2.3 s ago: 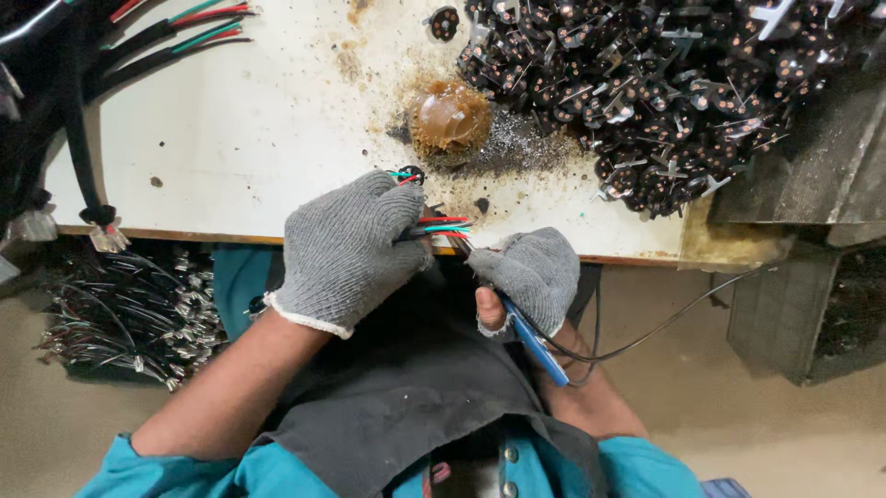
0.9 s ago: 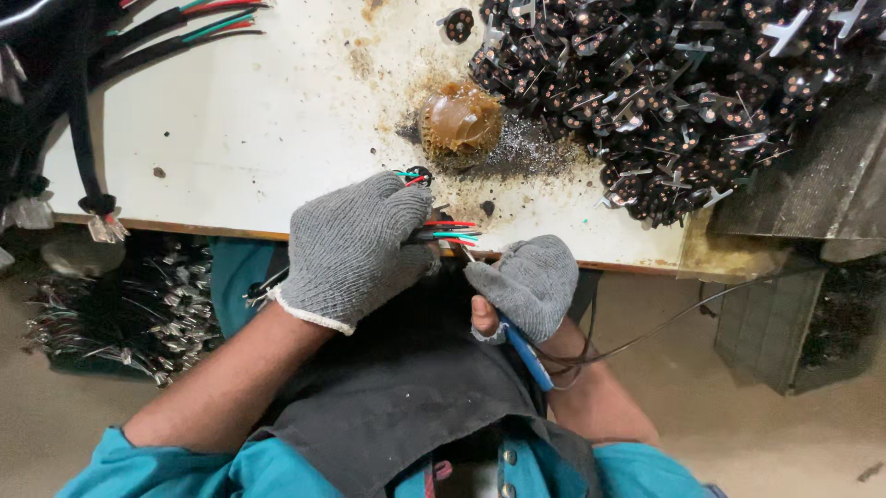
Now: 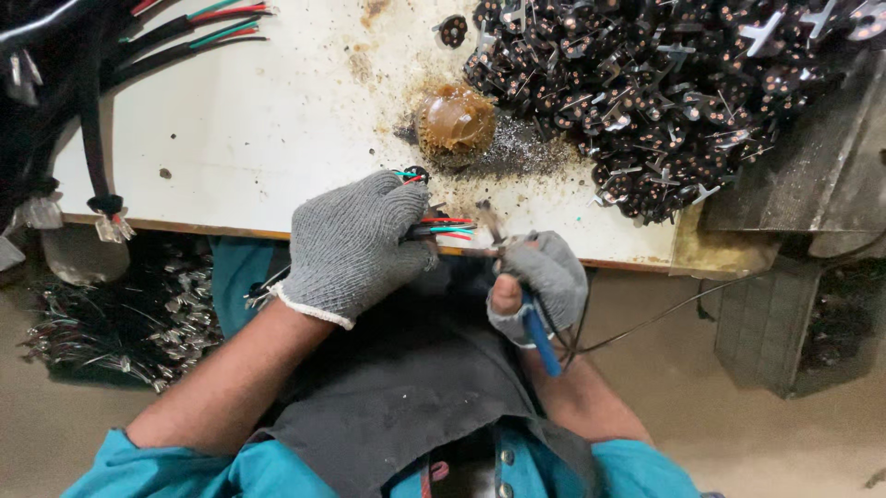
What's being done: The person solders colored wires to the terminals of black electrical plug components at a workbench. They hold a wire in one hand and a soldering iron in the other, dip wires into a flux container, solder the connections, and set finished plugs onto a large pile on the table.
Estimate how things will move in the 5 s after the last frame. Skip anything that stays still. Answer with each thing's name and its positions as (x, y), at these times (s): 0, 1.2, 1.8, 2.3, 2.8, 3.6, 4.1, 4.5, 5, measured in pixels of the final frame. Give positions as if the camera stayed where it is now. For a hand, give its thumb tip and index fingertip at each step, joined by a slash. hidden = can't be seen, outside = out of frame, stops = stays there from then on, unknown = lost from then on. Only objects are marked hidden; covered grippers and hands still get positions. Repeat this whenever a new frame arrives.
blue-handled soldering iron: (529, 311) (517, 248) (542, 256) (539, 257) (527, 295) (554, 234) (524, 261) (522, 260) (499, 258)
bunch of black cables with colored wires: (415, 228) (417, 230) (416, 234) (416, 245) (411, 248) (374, 124) (374, 224) (411, 251) (407, 231)
left hand: (429, 241)/(418, 212) (429, 250)/(419, 211) (426, 251)/(415, 236) (435, 263)/(431, 243) (442, 267)/(427, 253) (408, 138)/(381, 128) (397, 247)/(385, 236) (431, 279)/(420, 262) (418, 246)/(416, 216)
right hand: (489, 271)/(499, 258) (447, 245)/(498, 200) (458, 263)/(501, 226) (465, 255)/(497, 232) (453, 268)/(474, 265) (487, 210)/(553, 199) (444, 259)/(472, 226) (446, 254)/(456, 232) (443, 245)/(458, 213)

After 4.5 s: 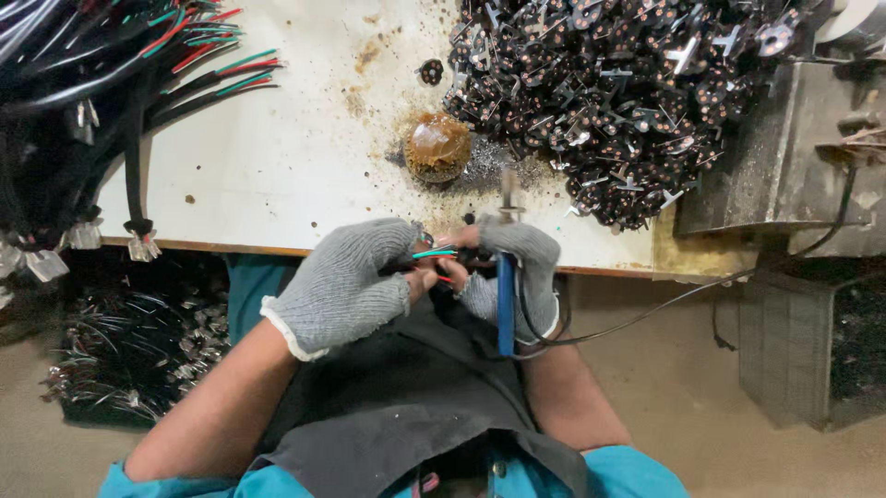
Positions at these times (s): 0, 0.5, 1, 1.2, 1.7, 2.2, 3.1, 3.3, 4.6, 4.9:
blue-handled soldering iron: (507, 266) (486, 266) (488, 263) (487, 263) (501, 322) (499, 319) (507, 321) (506, 322) (561, 267) (663, 261)
left hand: (423, 284)/(413, 270) (412, 258)/(409, 230) (409, 267)/(408, 240) (414, 262)/(407, 236) (422, 260)/(409, 237) (422, 255)/(408, 236) (427, 264)/(407, 235) stops
right hand: (438, 263)/(445, 242) (435, 257)/(446, 226) (438, 251)/(442, 226) (433, 251)/(440, 226) (463, 303)/(471, 282) (459, 296)/(467, 276) (473, 296)/(472, 277) (470, 296)/(470, 283) (537, 267)/(565, 230) (619, 224)/(685, 221)

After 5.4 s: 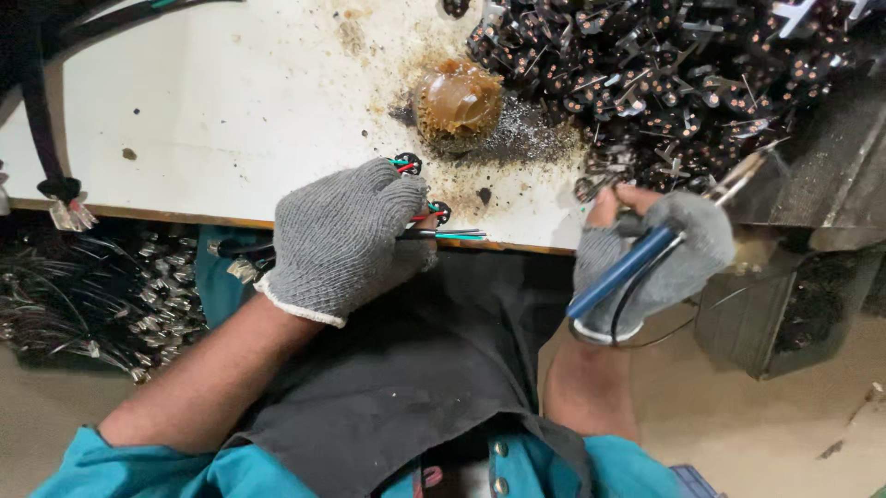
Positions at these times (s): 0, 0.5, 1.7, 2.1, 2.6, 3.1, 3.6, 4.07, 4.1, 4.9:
blue-handled soldering iron: (659, 242) (610, 242) (513, 314) (525, 218) (515, 247) (535, 290) (556, 302) (552, 299) (551, 298) (550, 282)
bunch of black cables with colored wires: (413, 232) (413, 232) (406, 219) (407, 223) (407, 222) (406, 254) (418, 288) (424, 281) (424, 280) (424, 271)
round black plug component: (588, 188) (516, 162) stops
left hand: (426, 233)/(411, 208) (428, 229)/(411, 210) (422, 231)/(403, 191) (422, 234)/(401, 206) (423, 229)/(402, 204) (433, 272)/(437, 232) (431, 305)/(422, 286) (438, 313)/(442, 284) (440, 309)/(443, 280) (445, 285)/(453, 257)
right hand: (598, 187)/(674, 200) (541, 206)/(624, 205) (502, 275)/(481, 265) (482, 194)/(500, 176) (484, 207)/(490, 214) (443, 281)/(484, 240) (457, 307)/(472, 259) (464, 285)/(474, 273) (463, 283)/(475, 273) (461, 273)/(486, 259)

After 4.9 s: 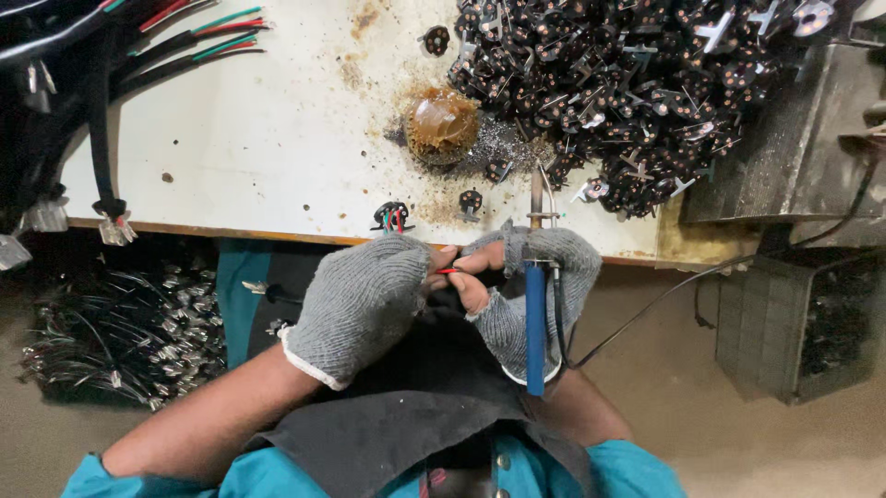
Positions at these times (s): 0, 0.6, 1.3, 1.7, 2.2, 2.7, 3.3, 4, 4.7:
blue-handled soldering iron: (534, 277) (531, 268) (528, 240) (500, 241) (475, 245) (509, 293) (503, 299) stops
bunch of black cables with colored wires: (419, 273) (408, 279) (357, 146) (369, 144) (362, 227) (399, 226) (401, 222) stops
round black plug component: (471, 202) (471, 202) (470, 198) (465, 208) (423, 215) (429, 217) stops
left hand: (440, 286)/(446, 260) (443, 291)/(425, 272) (394, 150)/(378, 146) (407, 147)/(382, 141) (391, 233)/(372, 222) (421, 234)/(401, 223) (419, 222)/(403, 216) stops
right hand: (453, 272)/(475, 259) (458, 284)/(478, 267) (485, 211)/(523, 203) (476, 217)/(475, 209) (408, 238)/(444, 203) (493, 334)/(480, 333) (470, 273)/(466, 256) (469, 287)/(465, 271) (470, 280)/(469, 260)

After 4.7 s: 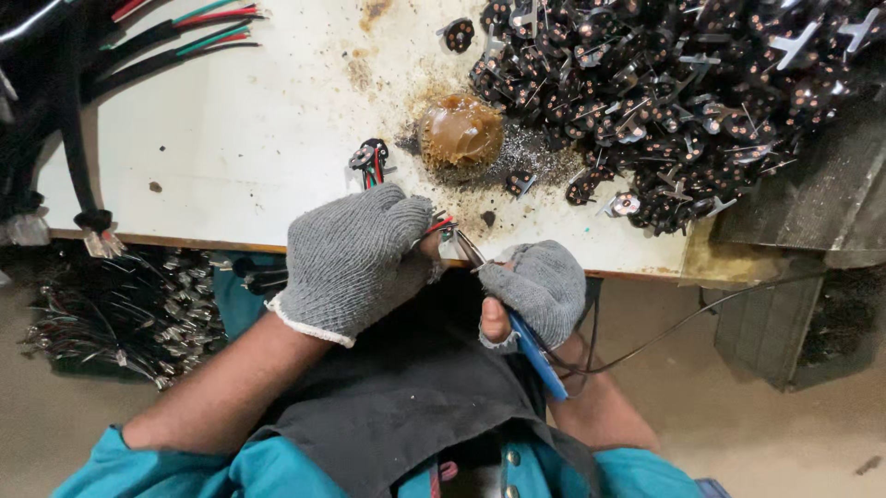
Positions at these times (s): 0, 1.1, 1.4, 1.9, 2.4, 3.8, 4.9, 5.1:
blue-handled soldering iron: (518, 325) (516, 324) (525, 311) (546, 327) (551, 331) (541, 236) (535, 266) (540, 265)
bunch of black cables with colored wires: (417, 237) (417, 234) (418, 233) (417, 233) (417, 233) (416, 242) (419, 269) (418, 269)
left hand: (432, 237)/(413, 235) (436, 234)/(411, 236) (436, 231)/(411, 232) (438, 227)/(416, 229) (431, 233)/(414, 231) (429, 258)/(426, 238) (445, 284)/(436, 273) (446, 286)/(433, 277)
right hand: (483, 297)/(483, 276) (483, 298)/(482, 276) (496, 281)/(505, 263) (512, 279)/(527, 248) (520, 286)/(525, 265) (457, 230)/(472, 225) (463, 285)/(515, 233) (463, 279)/(510, 231)

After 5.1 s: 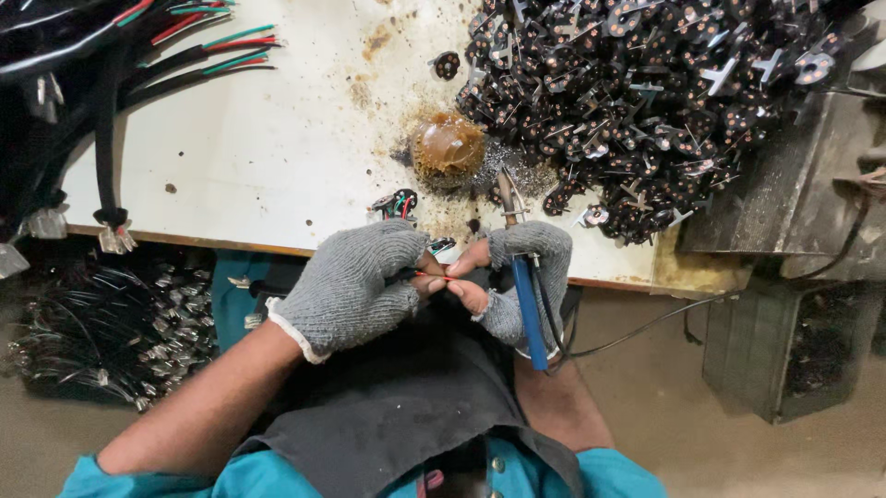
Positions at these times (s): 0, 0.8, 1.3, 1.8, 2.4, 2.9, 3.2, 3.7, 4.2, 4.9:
blue-handled soldering iron: (522, 270) (522, 270) (523, 270) (522, 276) (540, 270) (539, 263) (544, 273) (522, 297) (478, 276) (477, 269)
bunch of black cables with colored wires: (410, 273) (412, 268) (409, 269) (407, 270) (344, 152) (369, 148) (332, 208) (407, 269) (397, 245) (400, 242)
round black plug component: (443, 245) (441, 232) (440, 231) (441, 234) (377, 116) (395, 106) (380, 172) (449, 261) (434, 241) (429, 237)
left hand: (435, 288)/(424, 280) (435, 283)/(420, 270) (434, 283)/(426, 267) (436, 283)/(427, 270) (387, 160)/(368, 158) (406, 154)/(386, 155) (373, 219)/(356, 211) (436, 285)/(421, 294) (415, 257)/(403, 249) (421, 249)/(407, 241)
right hand: (451, 283)/(493, 239) (454, 283)/(498, 238) (453, 279)/(511, 240) (452, 279)/(509, 244) (481, 237)/(526, 238) (476, 242)/(528, 233) (472, 255)/(520, 238) (442, 278)/(468, 255) (453, 248)/(446, 232) (420, 261)/(439, 229)

